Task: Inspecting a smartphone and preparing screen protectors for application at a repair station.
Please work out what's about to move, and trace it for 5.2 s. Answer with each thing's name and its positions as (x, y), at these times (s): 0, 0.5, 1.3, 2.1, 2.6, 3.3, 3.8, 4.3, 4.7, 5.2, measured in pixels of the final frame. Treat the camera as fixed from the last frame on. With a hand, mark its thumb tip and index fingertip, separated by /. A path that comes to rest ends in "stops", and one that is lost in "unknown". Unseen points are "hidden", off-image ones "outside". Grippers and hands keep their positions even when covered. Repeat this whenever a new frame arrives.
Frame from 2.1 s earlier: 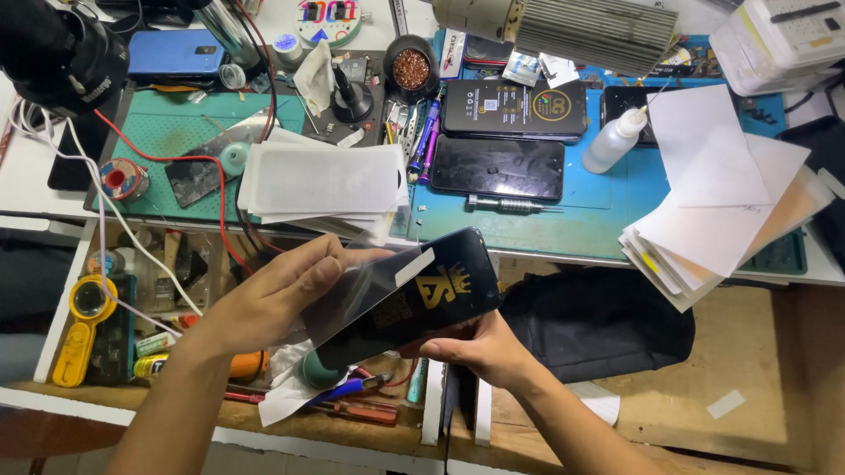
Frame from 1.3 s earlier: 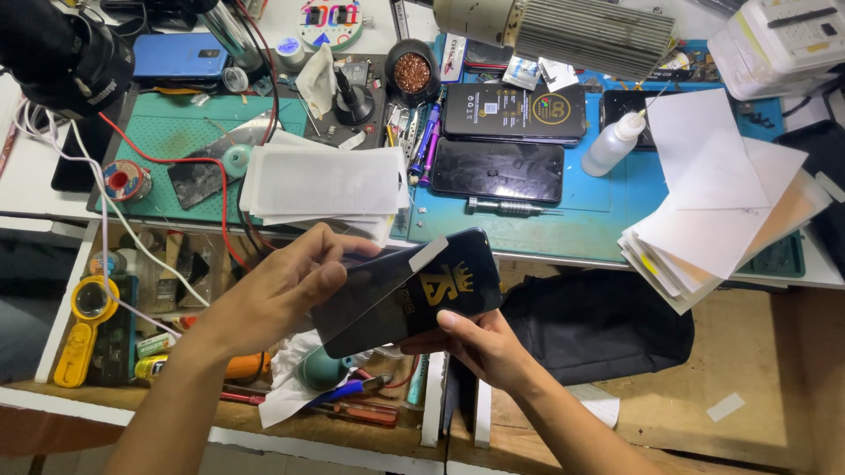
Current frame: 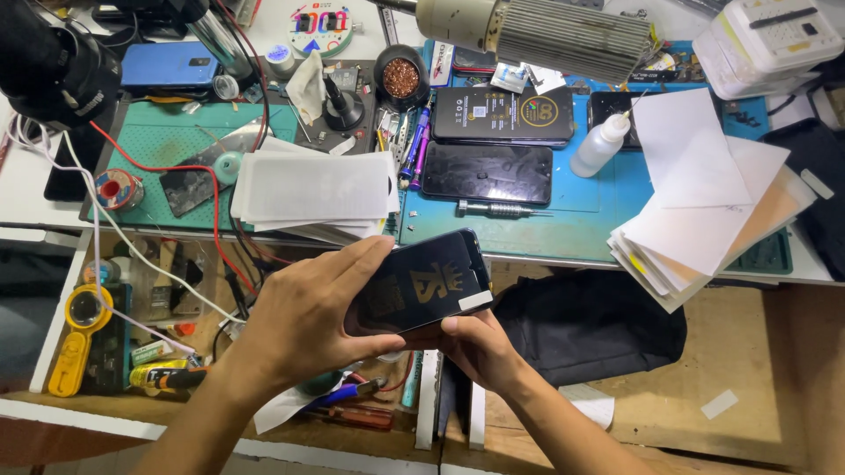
black smartphone: (409, 285) (413, 284) (413, 282) (416, 277) (419, 277) (417, 279) (416, 277) (419, 277) (423, 277) (426, 269)
screen protector with gold crown logo: (411, 285) (415, 284) (414, 282) (419, 277) (421, 277) (420, 279) (419, 277) (422, 277) (425, 276) (429, 268)
left hand: (401, 343)/(388, 240) (410, 344)/(399, 237) (418, 342)/(405, 237) (348, 277)/(331, 189) (320, 294)/(339, 264) (325, 292)/(339, 264) (328, 292)/(339, 265) (333, 290)/(342, 267) (334, 288)/(344, 265) (316, 275)/(351, 251)
right hand: (443, 322)/(417, 287) (435, 315)/(419, 298) (439, 308)/(413, 295) (460, 294)/(419, 283) (468, 293)/(428, 281) (461, 295)/(429, 274) (464, 296)/(420, 285) (467, 293)/(421, 276) (468, 292)/(421, 276) (481, 284)/(447, 261)

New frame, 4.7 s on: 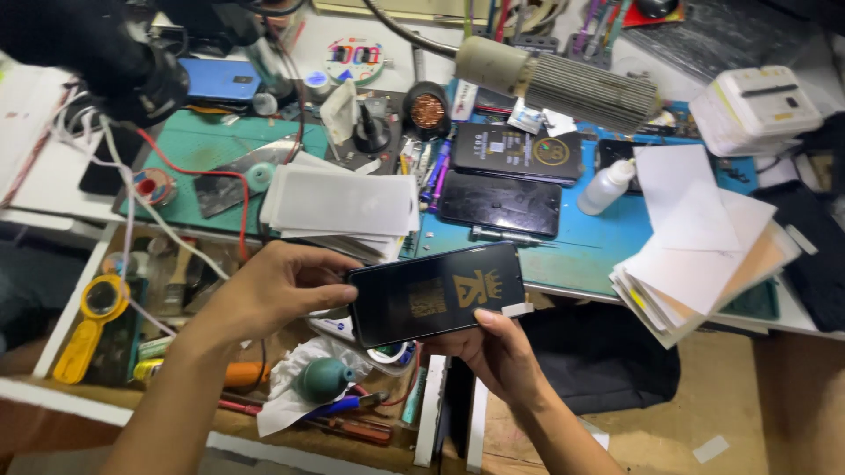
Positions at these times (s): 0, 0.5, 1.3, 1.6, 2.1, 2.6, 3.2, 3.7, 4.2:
black smartphone: (437, 294) (442, 287) (439, 282) (440, 284) (440, 285) (441, 287) (436, 290) (413, 305) (405, 313)
screen protector with gold crown logo: (440, 294) (445, 286) (442, 281) (443, 282) (443, 284) (444, 286) (439, 289) (415, 305) (408, 312)
left hand: (355, 297)/(365, 277) (342, 283)/(374, 264) (352, 279)/(372, 252) (355, 284)/(372, 252) (354, 289)/(371, 259) (355, 292)/(367, 271) (359, 296)/(368, 275) (393, 369)/(382, 322) (382, 359)/(382, 323)
right hand: (479, 312)/(433, 294) (490, 307)/(458, 283) (490, 300)/(464, 280) (488, 303)/(465, 275) (487, 307)/(462, 277) (489, 309)/(455, 286) (478, 310)/(435, 301) (435, 321)/(411, 308) (418, 331)/(406, 318)

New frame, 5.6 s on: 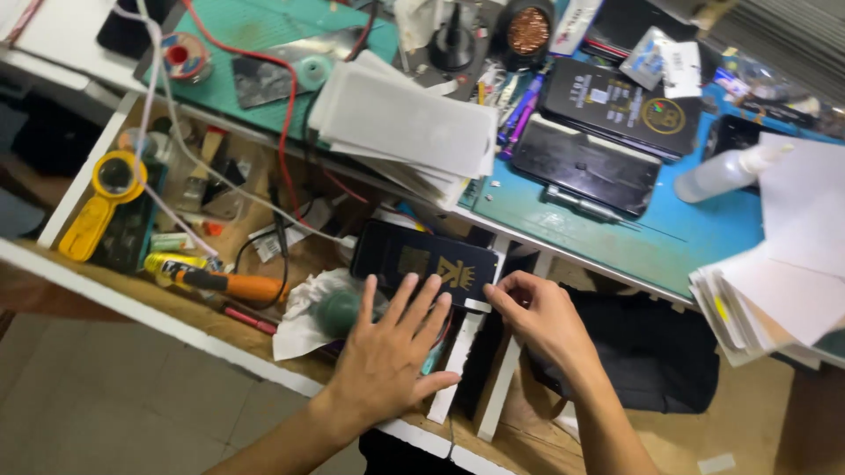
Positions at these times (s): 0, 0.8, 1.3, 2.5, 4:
left hand: (459, 377)/(447, 297) (452, 364)/(444, 296) (454, 363)/(447, 297) (413, 300)/(473, 236) (338, 233)/(324, 252)
right hand: (485, 287)/(495, 308) (481, 295)/(495, 307) (481, 295)/(495, 307) (479, 301)/(490, 302) (484, 309)/(496, 315)

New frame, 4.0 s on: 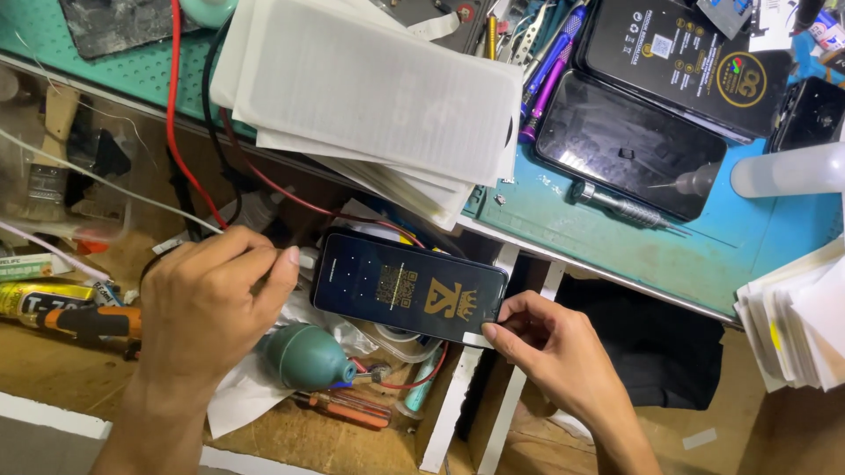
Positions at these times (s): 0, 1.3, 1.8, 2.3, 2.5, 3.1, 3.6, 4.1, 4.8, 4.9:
left hand: (289, 248)/(271, 274) (329, 275)/(266, 300) (328, 275)/(264, 302) (330, 274)/(265, 300) (330, 274)/(266, 300) (311, 261)/(253, 298) (323, 274)/(287, 289) (323, 273)/(281, 293) (318, 278)/(278, 300) (317, 277)/(275, 303)

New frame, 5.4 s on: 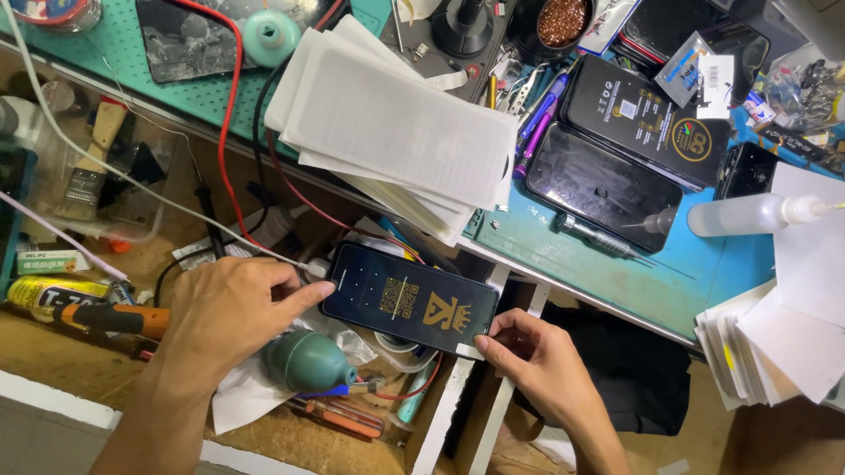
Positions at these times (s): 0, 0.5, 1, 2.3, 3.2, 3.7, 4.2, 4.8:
white protector sleeve with black lettering: (401, 125) (401, 125) (401, 125) (401, 125) (401, 125) (401, 125) (420, 122) (637, 432)
left hand: (329, 291)/(288, 310) (334, 288)/(295, 300) (334, 286)/(295, 301) (326, 270)/(280, 286) (265, 233)/(257, 230) (337, 169)/(426, 111) (393, 168)/(410, 141) (659, 474)/(588, 469)
right hand: (477, 342)/(489, 348) (482, 340)/(493, 349) (485, 338)/(494, 347) (491, 335)/(498, 342) (637, 367)/(634, 398) (588, 433)/(561, 410) (600, 428)/(577, 401) (643, 415)/(608, 412)

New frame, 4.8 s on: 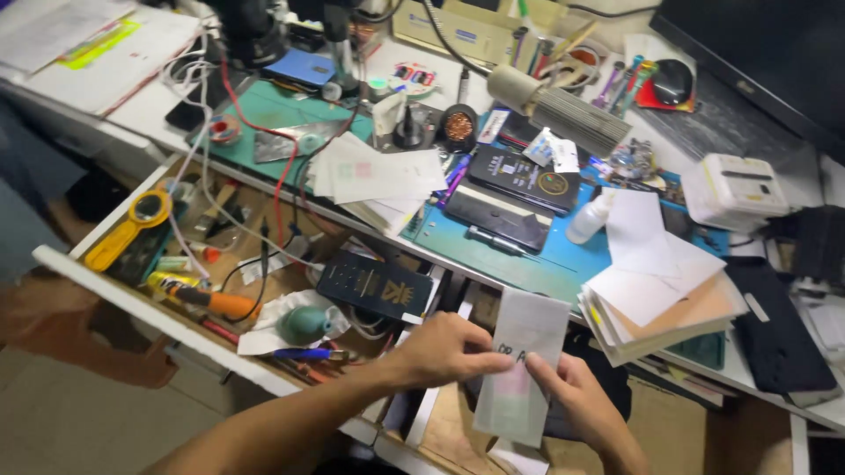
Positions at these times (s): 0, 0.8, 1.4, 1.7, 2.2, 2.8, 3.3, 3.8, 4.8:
white protector sleeve with black lettering: (522, 365) (540, 392) hidden hidden hidden hidden hidden hidden hidden
white protector sleeve with pink mark: (385, 175) (474, 262) (549, 379) (520, 366) (520, 366) hidden hidden hidden hidden
white protector sleeve with red tab: hidden (384, 168) (379, 166) (419, 190) (543, 384) (560, 372) stops
plain white protector sleeve: hidden hidden hidden (361, 165) (361, 165) (421, 210) (536, 334) (541, 356) (542, 356)
left hand: (510, 362)/(467, 369) (430, 298)/(442, 288) (325, 188)/(362, 161) (384, 232)/(393, 223) (329, 194)/(392, 167) (405, 248)/(411, 220) (481, 341)/(519, 329) (494, 351)/(508, 334) (516, 358)/(538, 290)
right hand: (529, 355)/(515, 369) (528, 342)/(499, 337) (559, 363)/(583, 389) (515, 357)/(502, 358) (544, 377)/(567, 403) (501, 360)/(493, 373) (552, 351)/(537, 352) (544, 365)/(541, 351) (543, 363)/(554, 352)

